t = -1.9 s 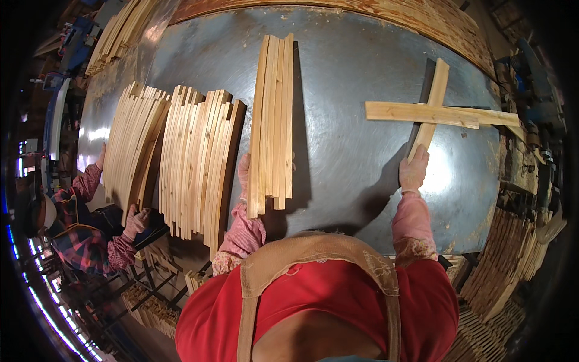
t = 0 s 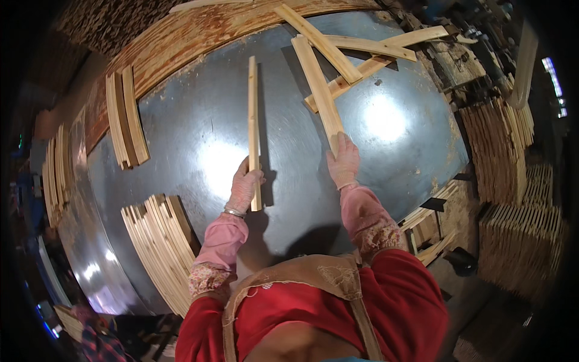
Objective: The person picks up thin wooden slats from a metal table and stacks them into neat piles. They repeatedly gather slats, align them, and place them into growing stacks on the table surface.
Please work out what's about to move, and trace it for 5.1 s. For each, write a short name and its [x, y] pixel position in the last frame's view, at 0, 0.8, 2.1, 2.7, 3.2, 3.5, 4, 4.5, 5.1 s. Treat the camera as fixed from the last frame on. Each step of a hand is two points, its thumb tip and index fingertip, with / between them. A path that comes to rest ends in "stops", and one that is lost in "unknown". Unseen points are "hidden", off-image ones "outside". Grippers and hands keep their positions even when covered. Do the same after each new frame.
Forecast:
narrow bundle of wooden slats: [254, 134] [290, 127] [264, 149] [260, 149] [269, 147] [233, 178] [202, 224] hidden hidden
pale wooden slat: [321, 43] [291, 48] hidden hidden hidden hidden hidden hidden hidden
broad wooden slat: hidden hidden hidden [291, 40] [282, 134] [283, 144] [243, 172] [133, 121] [137, 116]
pale wooden slat: hidden hidden hidden hidden [361, 50] [361, 50] [361, 50] [289, 54] [254, 146]
left hand: [260, 171]/[256, 156] [311, 181]/[302, 174] [263, 189]/[290, 184] [257, 190]/[278, 189] [273, 185]/[286, 179] [259, 231]/[238, 218] [241, 268]/[215, 266] [138, 154]/[127, 150] [270, 194]/[256, 190]
right hand: [330, 151]/[337, 134] [286, 80]/[302, 61] [287, 128]/[294, 106] [324, 59]/[317, 32] [290, 156]/[289, 151] [294, 166]/[286, 166] [253, 203]/[249, 199] [252, 117]/[250, 93] [285, 137]/[279, 121]

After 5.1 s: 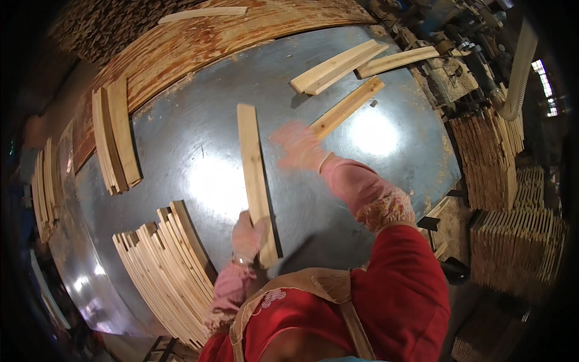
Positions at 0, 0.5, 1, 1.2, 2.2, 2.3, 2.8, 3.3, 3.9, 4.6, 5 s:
wide stack of wooden slats: [167, 271] [167, 271] [167, 271] [167, 271] [167, 271] [167, 271] [167, 271] [167, 271] [198, 288] [214, 274] [210, 275]
knotty orange-toned wooden slat: [346, 107] [376, 135] [223, 222] [193, 231] hidden hidden hidden hidden hidden hidden hidden
pale wooden slat: [255, 181] [202, 273] hidden hidden hidden hidden hidden hidden hidden hidden hidden
broad pale wooden slat: [330, 65] [330, 65] [330, 65] [330, 65] [301, 128] [292, 140] [207, 252] hidden hidden hidden hidden
small bunch of wooden slats: hidden [384, 72] [384, 72] [336, 95] [330, 118] [334, 131] [266, 208] [236, 254] [226, 268] hidden hidden
left hand: [266, 220]/[251, 216] [236, 270]/[216, 264] [244, 273]/[230, 273] [222, 282]/[201, 277] [284, 175]/[273, 158] [272, 200]/[257, 181] [301, 259]/[278, 246] [225, 309]/[212, 309] [161, 312]/[156, 315] [172, 288]/[164, 282] [175, 290]/[174, 279]
right hand: [281, 163]/[276, 145] [357, 159]/[376, 153] [323, 159]/[327, 150] [334, 103]/[339, 100] [329, 118]/[327, 113] [331, 137]/[329, 128] [270, 208]/[279, 184] [238, 244]/[243, 210] [229, 263]/[227, 227] [223, 211]/[226, 184] [233, 212]/[234, 195]

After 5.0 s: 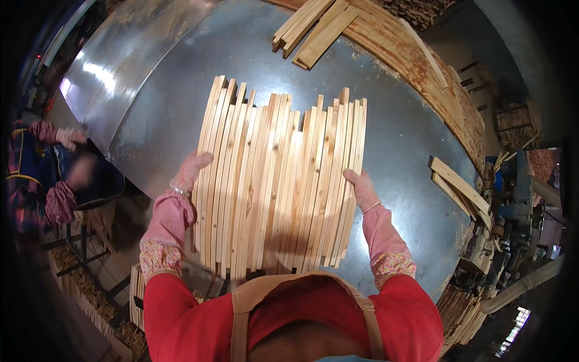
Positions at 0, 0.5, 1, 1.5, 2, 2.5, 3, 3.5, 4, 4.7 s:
wide stack of wooden slats: [279, 186] [313, 100] [279, 179] [262, 205] [206, 157] [143, 120] [125, 88] [130, 85] [130, 85] hidden
long wooden slat: hidden [423, 139] [423, 139] [423, 139] [423, 139] [423, 139] [423, 139] [378, 118] [315, 158] [315, 169]
pale wooden slat: hidden hidden hidden hidden hidden hidden hidden [447, 161] [447, 161] [413, 216]
left hand: [212, 156]/[214, 149] [152, 97]/[163, 59] [194, 165]/[196, 142] [189, 213]/[194, 202] [147, 165]/[144, 161] [114, 137]/[106, 134] [165, 135]/[159, 116] [276, 218]/[276, 196] [354, 170]/[348, 166] [336, 201]/[325, 190]
right hand: [344, 172]/[346, 163] [436, 153]/[436, 123] [353, 180]/[359, 162] [337, 231]/[341, 222] [266, 204]/[272, 187] [184, 169]/[200, 153] [162, 157]/[167, 153] [385, 132]/[394, 115] [410, 129]/[411, 124] [392, 249]/[404, 240]

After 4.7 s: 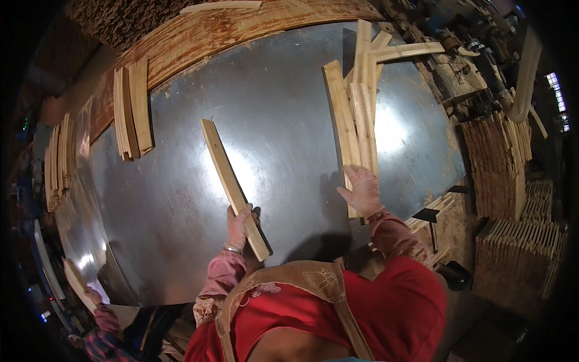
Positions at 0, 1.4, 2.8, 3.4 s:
narrow bundle of wooden slats: hidden [279, 187] [270, 166] [275, 161]
pale wooden slat: hidden hidden [321, 90] [265, 162]
left hand: [249, 207]/[241, 204] [260, 202]/[285, 202] [256, 193]/[282, 192] [268, 193]/[288, 192]
right hand: [339, 188]/[345, 170] [302, 233]/[306, 212] [312, 127]/[332, 111] [316, 103]/[343, 91]

